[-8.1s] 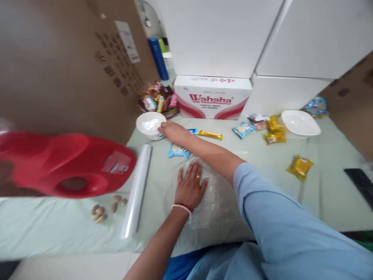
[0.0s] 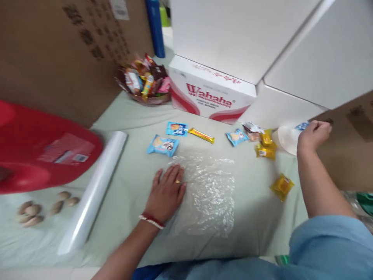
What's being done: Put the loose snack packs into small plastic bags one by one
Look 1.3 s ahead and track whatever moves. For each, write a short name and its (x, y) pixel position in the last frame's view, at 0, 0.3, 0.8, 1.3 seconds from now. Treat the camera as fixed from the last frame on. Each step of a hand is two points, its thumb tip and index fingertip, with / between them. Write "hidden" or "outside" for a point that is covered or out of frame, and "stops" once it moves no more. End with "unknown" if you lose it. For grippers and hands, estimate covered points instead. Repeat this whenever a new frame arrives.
translucent red-brown snack basket: (146, 93) (146, 93) (139, 99) (170, 118)
bunch of assorted snack packs: (143, 79) (143, 79) (139, 85) (172, 116)
right hand: (314, 120)/(301, 119) (182, 117)/(180, 113) (152, 111)/(151, 113) (190, 150)/(194, 148)

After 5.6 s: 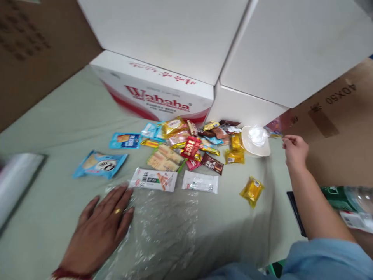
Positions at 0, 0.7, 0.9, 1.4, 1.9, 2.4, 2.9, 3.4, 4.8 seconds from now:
clear plastic film sheet: (159, 232) (159, 232) (159, 232) (159, 232) (159, 232) (159, 232) (159, 232) (159, 232) (155, 216)
white snack pack: (153, 180) (153, 180) (153, 180) (183, 166) (207, 178) (145, 229) (144, 227) (152, 221) (155, 241)
white snack pack: (200, 183) (200, 183) (200, 183) (200, 183) (206, 184) (143, 234) (144, 231) (152, 226) hidden
left hand: (130, 211)/(133, 186) (111, 230)/(116, 203) (111, 229)/(117, 203) (110, 230)/(118, 203) (111, 230)/(119, 202) stops
right hand: (284, 135)/(282, 137) (182, 233)/(175, 216) (169, 199)/(169, 188) (188, 178)/(189, 163) (211, 189)/(212, 176) (152, 240)/(146, 215) (154, 233)/(142, 215) (161, 229)/(155, 209) (194, 209)/(192, 209)

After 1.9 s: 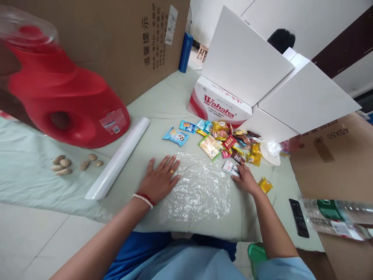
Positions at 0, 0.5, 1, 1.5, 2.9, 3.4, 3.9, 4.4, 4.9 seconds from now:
clear plastic film sheet: (197, 188) (197, 188) (197, 188) (197, 188) (199, 178) (200, 174) (196, 178) (199, 182) (195, 182)
white snack pack: (231, 167) (201, 178) (195, 181) (199, 179) (206, 187) (206, 187) (205, 184) stops
white snack pack: (230, 171) (200, 180) (195, 183) (200, 182) hidden hidden hidden hidden hidden
right hand: (233, 175)/(234, 168) (203, 187)/(201, 171) (198, 188)/(194, 173) (202, 187)/(201, 173) (226, 180)/(223, 181) (216, 166)/(212, 163) (208, 168)/(207, 168) (204, 194)/(193, 187) (221, 199)/(217, 188)

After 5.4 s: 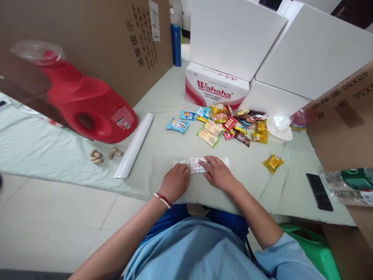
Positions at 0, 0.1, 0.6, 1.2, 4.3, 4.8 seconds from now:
clear plastic film sheet: (201, 164) (200, 162) (211, 163) (211, 161) hidden hidden
white snack pack: (203, 165) (202, 162) (207, 162) (210, 161) hidden hidden
left hand: (187, 174)/(190, 173) (188, 175)/(191, 168) (204, 169)/(201, 160) (204, 165)/(201, 161) unknown
right hand: (206, 172)/(200, 161) (205, 168)/(199, 158) (214, 170)/(208, 158) (220, 164)/(223, 154) unknown

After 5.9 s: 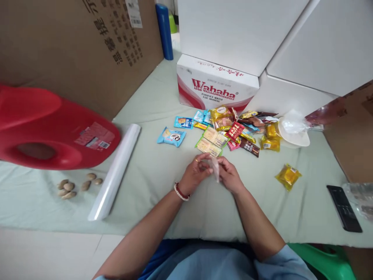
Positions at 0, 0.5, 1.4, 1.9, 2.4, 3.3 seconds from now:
small clear plastic bag: (213, 166) (217, 161) (223, 158) (216, 169) (214, 176) (223, 170)
left hand: (214, 168)/(210, 162) (207, 161)/(204, 162) (219, 179)/(216, 169) (211, 165)/(207, 171) (215, 169)/(213, 162) (210, 171)/(208, 168)
right hand: (216, 166)/(216, 166) (232, 156)/(233, 159) (228, 160)/(225, 163) (229, 171)/(232, 164) (220, 192)/(223, 176) (246, 177)/(247, 178)

